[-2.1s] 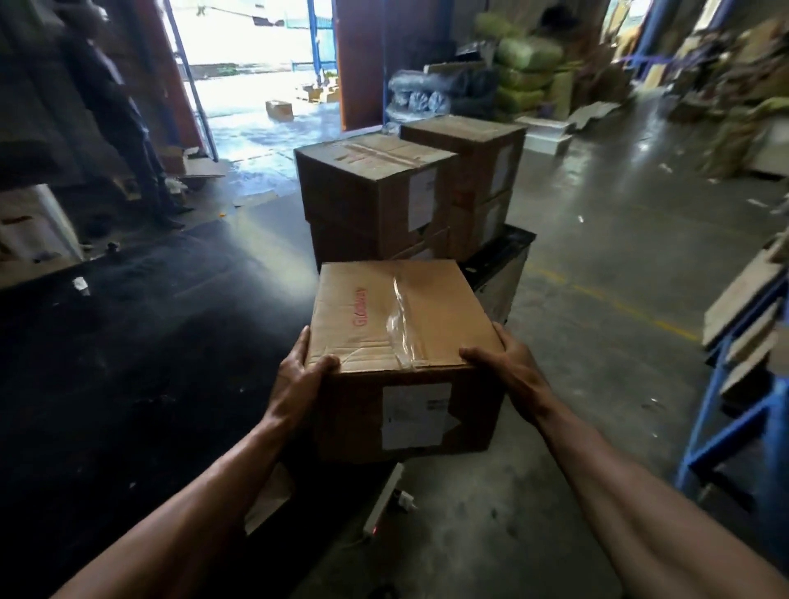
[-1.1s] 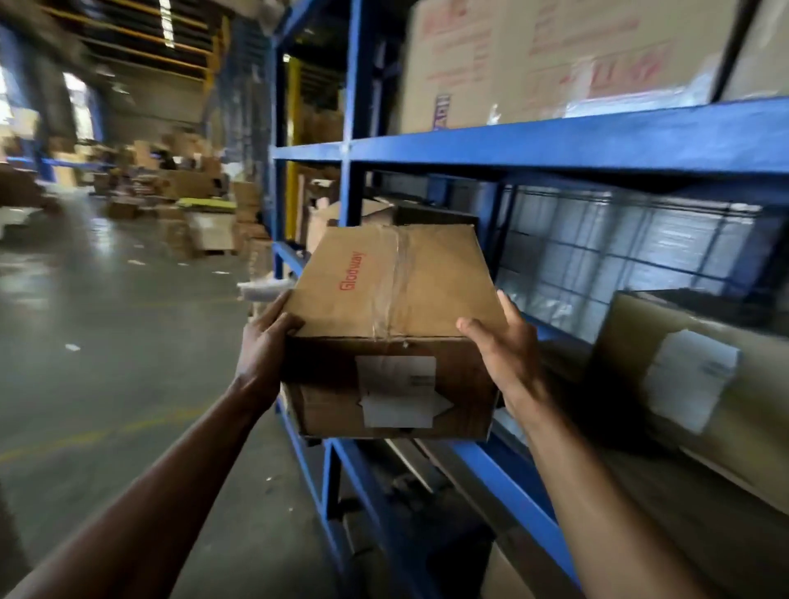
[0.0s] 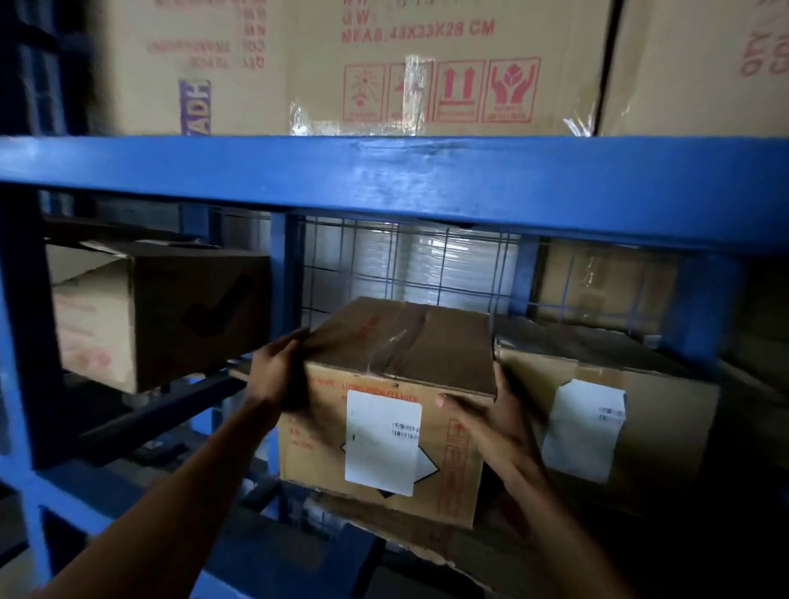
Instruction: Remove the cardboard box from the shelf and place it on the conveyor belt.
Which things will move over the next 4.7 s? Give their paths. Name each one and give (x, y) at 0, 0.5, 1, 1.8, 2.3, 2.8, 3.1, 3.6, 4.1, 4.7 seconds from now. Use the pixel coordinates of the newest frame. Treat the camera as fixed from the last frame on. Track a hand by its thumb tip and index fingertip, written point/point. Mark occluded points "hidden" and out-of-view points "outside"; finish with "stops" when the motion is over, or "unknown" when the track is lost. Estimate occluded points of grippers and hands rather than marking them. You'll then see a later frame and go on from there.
cardboard box with clear tape and red lettering: (390, 405) (382, 372) (396, 358) (404, 385) stops
left hand: (299, 341)/(309, 328) (361, 395)/(322, 333) (363, 433)/(353, 355) (264, 441)/(233, 402) unknown
right hand: (435, 402)/(471, 360) (424, 430)/(476, 358) (441, 437)/(460, 375) (340, 438)/(361, 405) outside unknown

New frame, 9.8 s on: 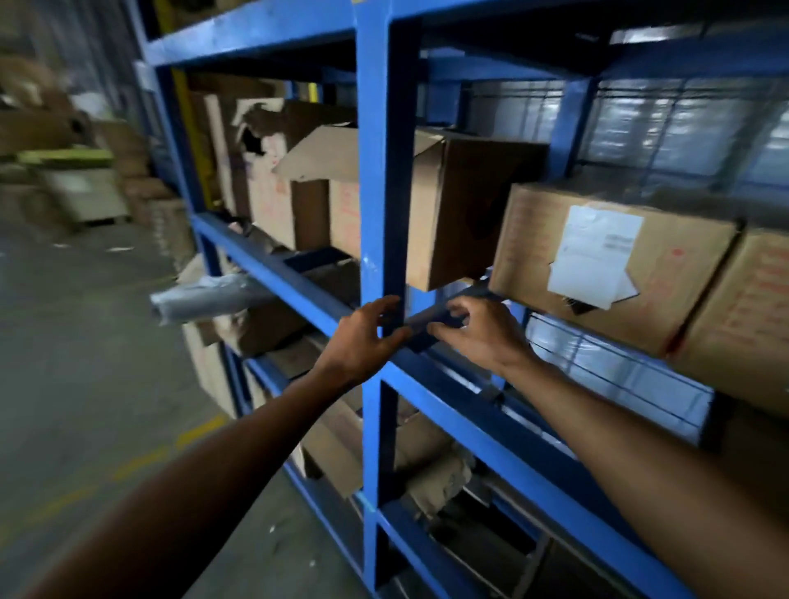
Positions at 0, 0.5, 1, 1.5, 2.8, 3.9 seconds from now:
left hand: (407, 330)/(395, 299) outside/(153, 570) unknown
right hand: (424, 326)/(442, 314) (278, 504)/(295, 443) unknown

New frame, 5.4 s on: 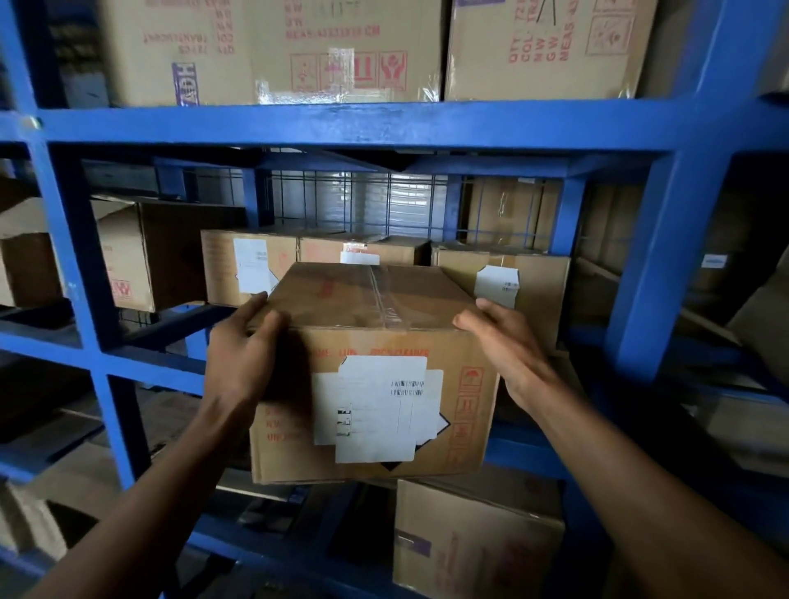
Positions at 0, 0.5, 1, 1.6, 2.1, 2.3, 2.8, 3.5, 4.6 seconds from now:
cardboard box with overlapping white labels: (376, 371) (479, 380) (489, 375) (491, 358) (511, 351) stops
left hand: (280, 308)/(265, 286) (385, 309)/(377, 289) (431, 345)/(376, 286) (437, 418)/(412, 333) (345, 432)/(321, 363) (214, 467)/(182, 416) outside unknown
right hand: (453, 314)/(473, 297) (564, 330)/(584, 313) (537, 356)/(602, 299) (500, 424)/(557, 356) (419, 442)/(425, 387) (287, 465)/(302, 413) outside unknown

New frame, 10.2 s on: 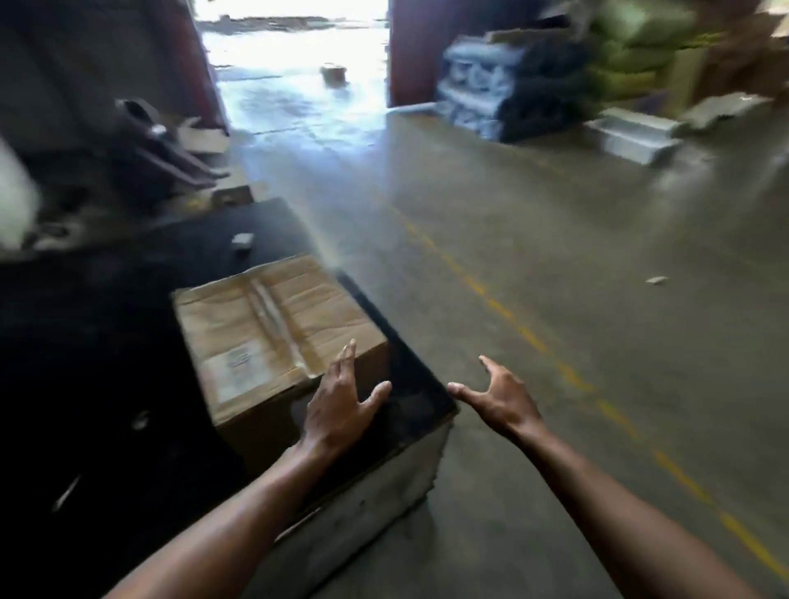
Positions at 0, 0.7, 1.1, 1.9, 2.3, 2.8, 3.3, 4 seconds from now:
cardboard box with white label on top: (277, 352) (292, 306) (306, 273) outside hidden hidden hidden hidden
left hand: (387, 380)/(350, 338) (267, 349)/(214, 330) (275, 309)/(239, 286) (679, 314)/(665, 239) outside unknown
right hand: (445, 385)/(483, 357) (336, 325)/(376, 297) (344, 300)/(381, 270) outside unknown

